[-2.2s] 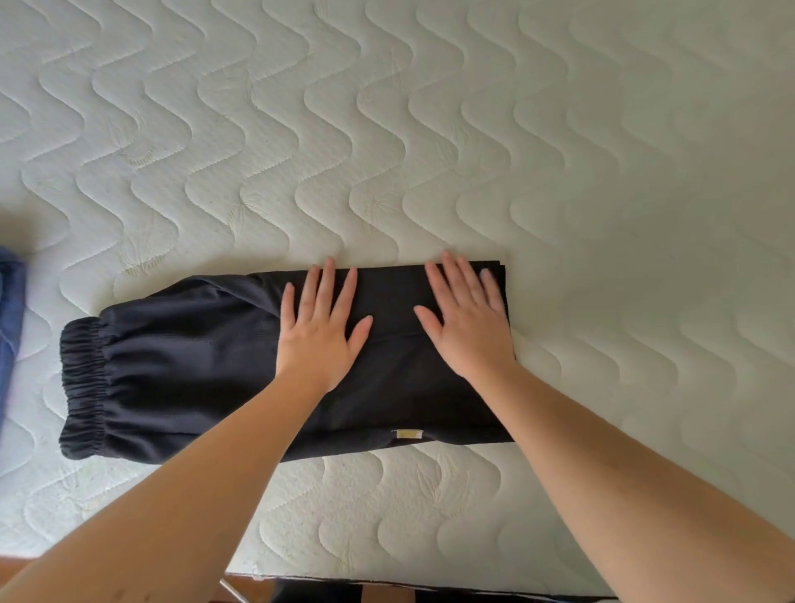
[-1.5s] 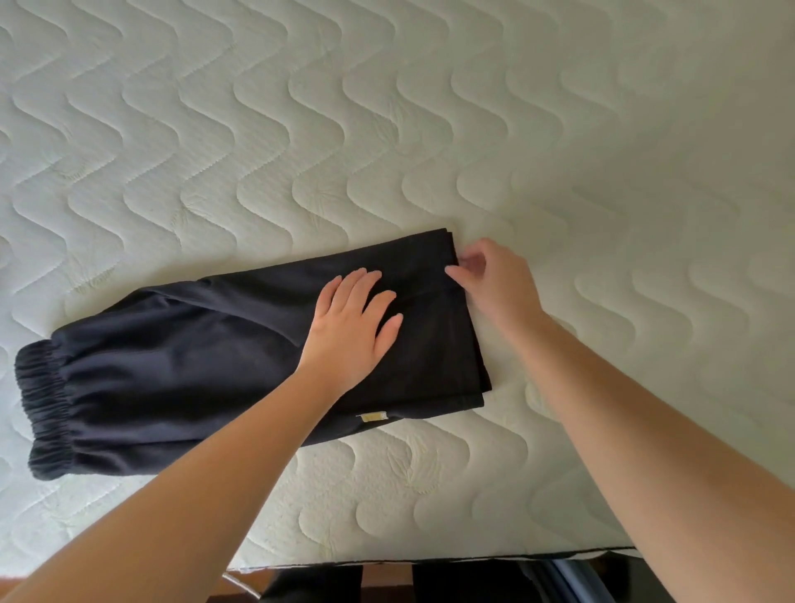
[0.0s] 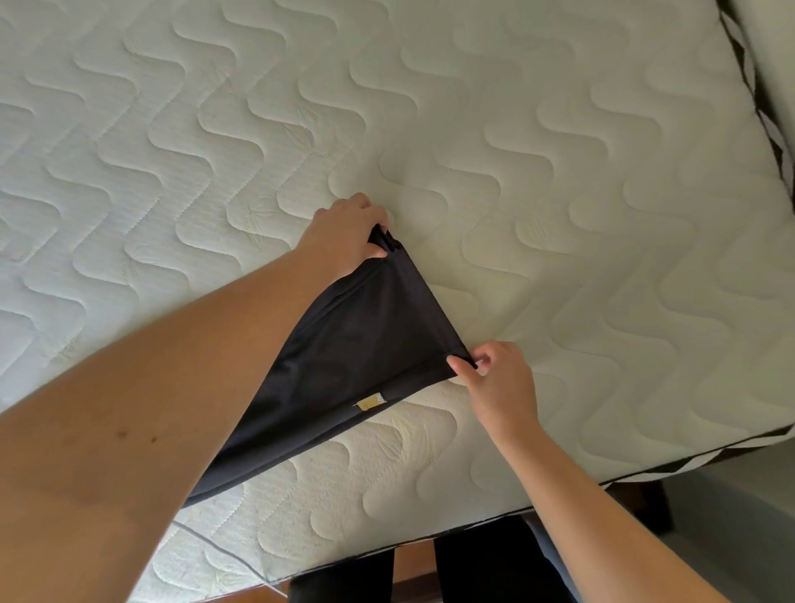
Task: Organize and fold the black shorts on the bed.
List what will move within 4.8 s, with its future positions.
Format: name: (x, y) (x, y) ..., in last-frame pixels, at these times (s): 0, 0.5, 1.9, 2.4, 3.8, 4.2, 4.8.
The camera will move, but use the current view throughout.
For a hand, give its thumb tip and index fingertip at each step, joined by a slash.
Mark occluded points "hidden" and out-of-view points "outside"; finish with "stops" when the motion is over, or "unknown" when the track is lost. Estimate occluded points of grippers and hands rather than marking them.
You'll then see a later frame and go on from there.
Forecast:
black shorts: (317, 379) (323, 373) (244, 346) (256, 366) (237, 397) (241, 403) (117, 236)
left hand: (384, 249)/(382, 228) (393, 250)/(378, 229) (101, 338)/(99, 345) (59, 390)/(79, 381) (119, 359)/(103, 364) (138, 398)/(114, 380) outside
right hand: (453, 355)/(467, 363) (441, 342)/(461, 356) (107, 448)/(122, 432) (93, 454)/(103, 446) (191, 333)/(244, 312) (243, 328)/(252, 304) (192, 167)/(160, 161)

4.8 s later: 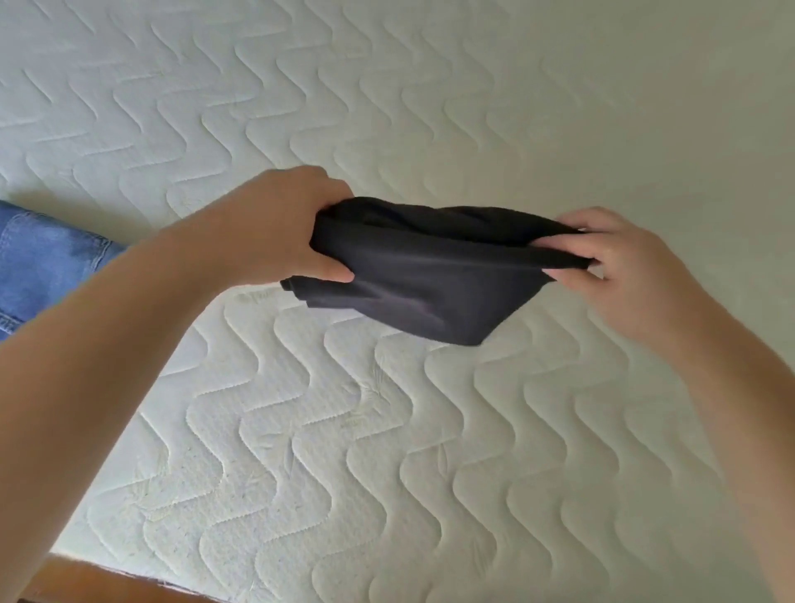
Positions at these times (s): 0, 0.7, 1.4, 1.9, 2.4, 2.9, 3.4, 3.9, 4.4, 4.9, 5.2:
black shorts: (429, 265) (454, 315) (449, 317) (445, 490) hidden hidden hidden hidden outside outside outside
left hand: (350, 274)/(349, 233) (400, 395)/(394, 365) (401, 308)/(390, 288) (281, 444)/(265, 354) unknown
right hand: (549, 267)/(526, 248) (520, 437)/(515, 411) (509, 312)/(526, 316) (600, 451)/(626, 375) unknown

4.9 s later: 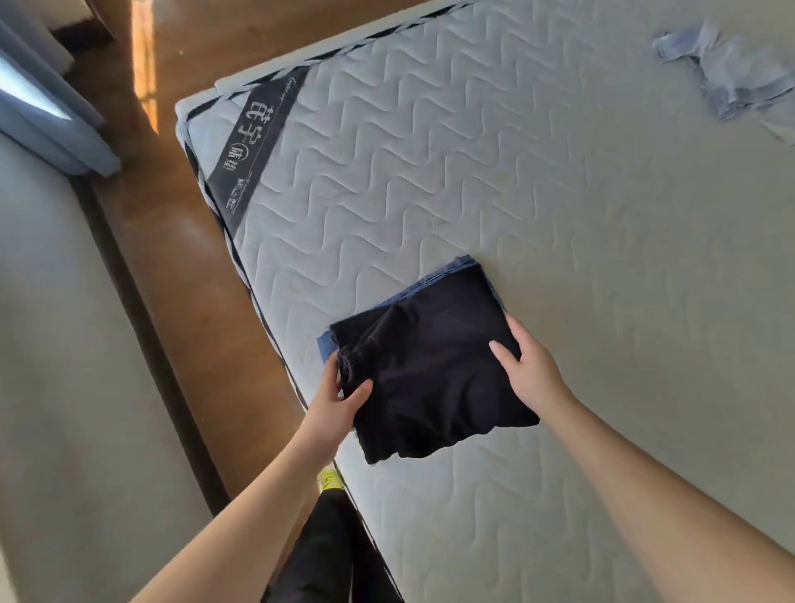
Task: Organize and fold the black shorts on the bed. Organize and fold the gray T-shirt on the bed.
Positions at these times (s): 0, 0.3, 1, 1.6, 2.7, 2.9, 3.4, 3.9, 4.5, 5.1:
black shorts: (432, 364) (430, 354) (428, 355) (441, 349) (441, 349) (441, 349) (441, 349) (441, 349) (441, 349) hidden
left hand: (373, 375)/(354, 348) (379, 360)/(355, 341) (373, 356)/(355, 339) (404, 350)/(396, 317) (422, 397)/(416, 355) (425, 379)/(418, 362) outside/(278, 547) outside unknown
right hand: (494, 341)/(499, 310) (485, 324)/(488, 300) (486, 330)/(503, 302) (450, 313)/(466, 282) (473, 367)/(494, 340) (470, 385)/(485, 358) outside/(462, 530) outside outside outside

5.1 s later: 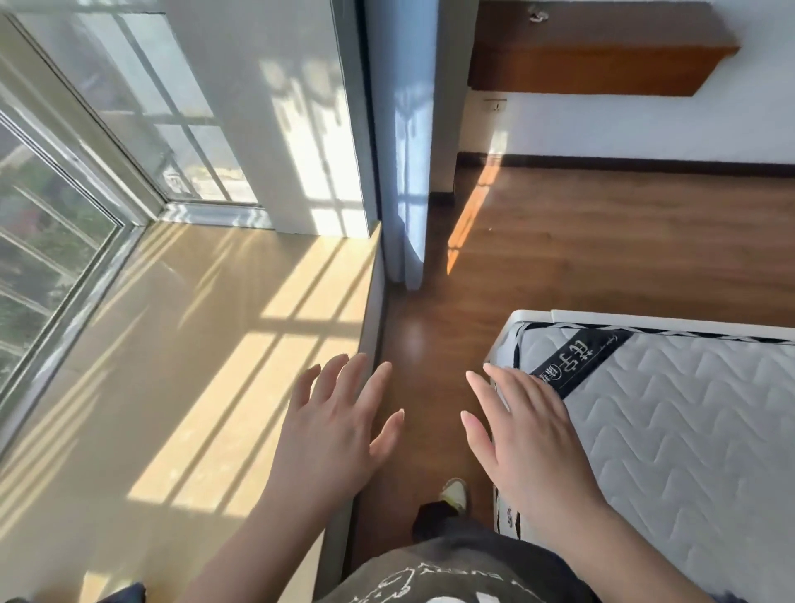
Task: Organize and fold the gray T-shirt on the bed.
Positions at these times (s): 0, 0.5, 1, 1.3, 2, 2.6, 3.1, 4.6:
left hand: (391, 407)/(375, 369) (433, 234)/(424, 212) (446, 139)/(442, 125) (506, 117)/(507, 101) (580, 49)/(582, 43) (677, 32)/(689, 33) outside outside
right hand: (474, 409)/(481, 382) (484, 240)/(491, 229) (488, 147)/(498, 146) (545, 123)/(556, 129) (598, 55)/(609, 60) (697, 49)/(719, 54) outside outside

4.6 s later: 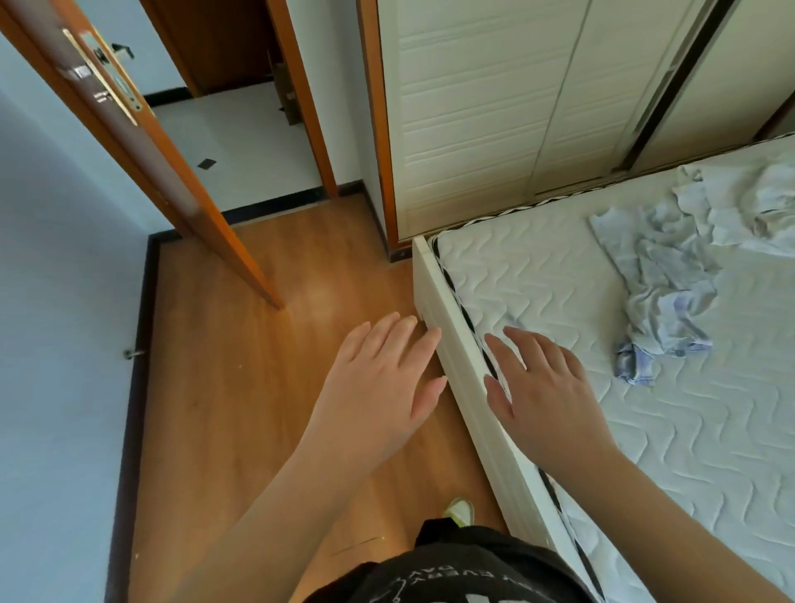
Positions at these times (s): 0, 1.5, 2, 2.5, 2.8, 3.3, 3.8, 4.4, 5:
gray T-shirt with plaid trim: (661, 283) (661, 283) (661, 283) (661, 283) (661, 283) (661, 283) (654, 283) (582, 297) (610, 274)
left hand: (438, 370)/(426, 330) (551, 142)/(569, 133) (624, 139)/(634, 137) (663, 198)/(686, 192) (655, 250)/(674, 249) (642, 304)/(665, 293) (639, 304)/(650, 300) (563, 316)/(570, 315) (629, 221)/(661, 225)
right hand: (494, 373)/(499, 345) (597, 193)/(627, 179) (662, 197)/(694, 182) (687, 238)/(721, 229) (688, 286)/(716, 281) (649, 313)/(680, 326) (660, 322)/(672, 326) (573, 332)/(582, 338) (655, 261)/(668, 269)

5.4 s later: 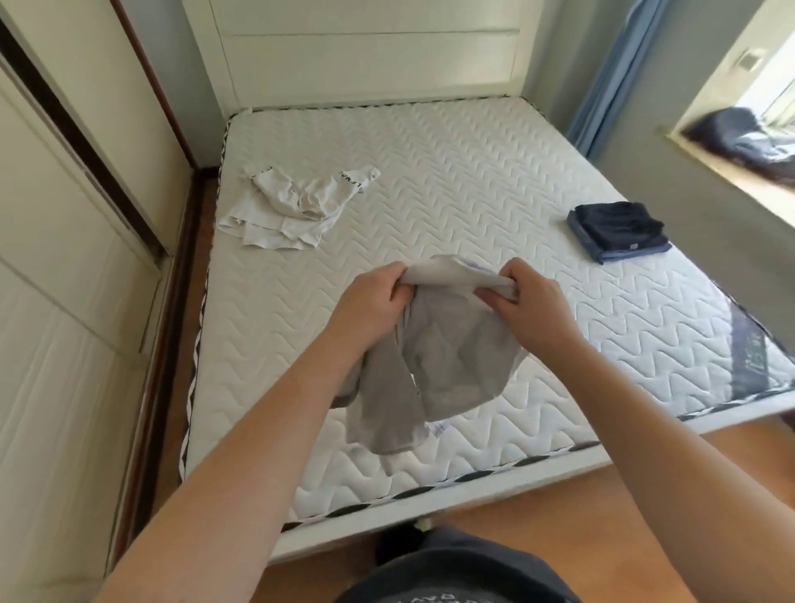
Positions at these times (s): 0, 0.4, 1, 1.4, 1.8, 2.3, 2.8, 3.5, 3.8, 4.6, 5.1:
gray T-shirt with plaid trim: (429, 348) (464, 364) (607, 329) (606, 312) (575, 262) (565, 226) (562, 194) (544, 247) (570, 252) (579, 238) (598, 243)
left hand: (407, 283)/(402, 294) (481, 276)/(456, 261) (563, 229)/(577, 232) (588, 220)/(613, 198) (574, 183)/(593, 160) (536, 214)/(527, 206) (529, 266)/(517, 262) (567, 167)/(570, 166) (595, 172)/(595, 172) (559, 194)/(564, 200) (600, 171)/(608, 168)
right hand: (478, 288)/(503, 294) (584, 258)/(588, 269) (722, 256)/(713, 245) (646, 270)/(640, 234) (590, 227)/(584, 233) (613, 130)/(604, 145) (623, 104)/(608, 119) (593, 191)/(585, 191) (577, 223)/(566, 194) (600, 211)/(587, 191) (599, 184)/(576, 200)

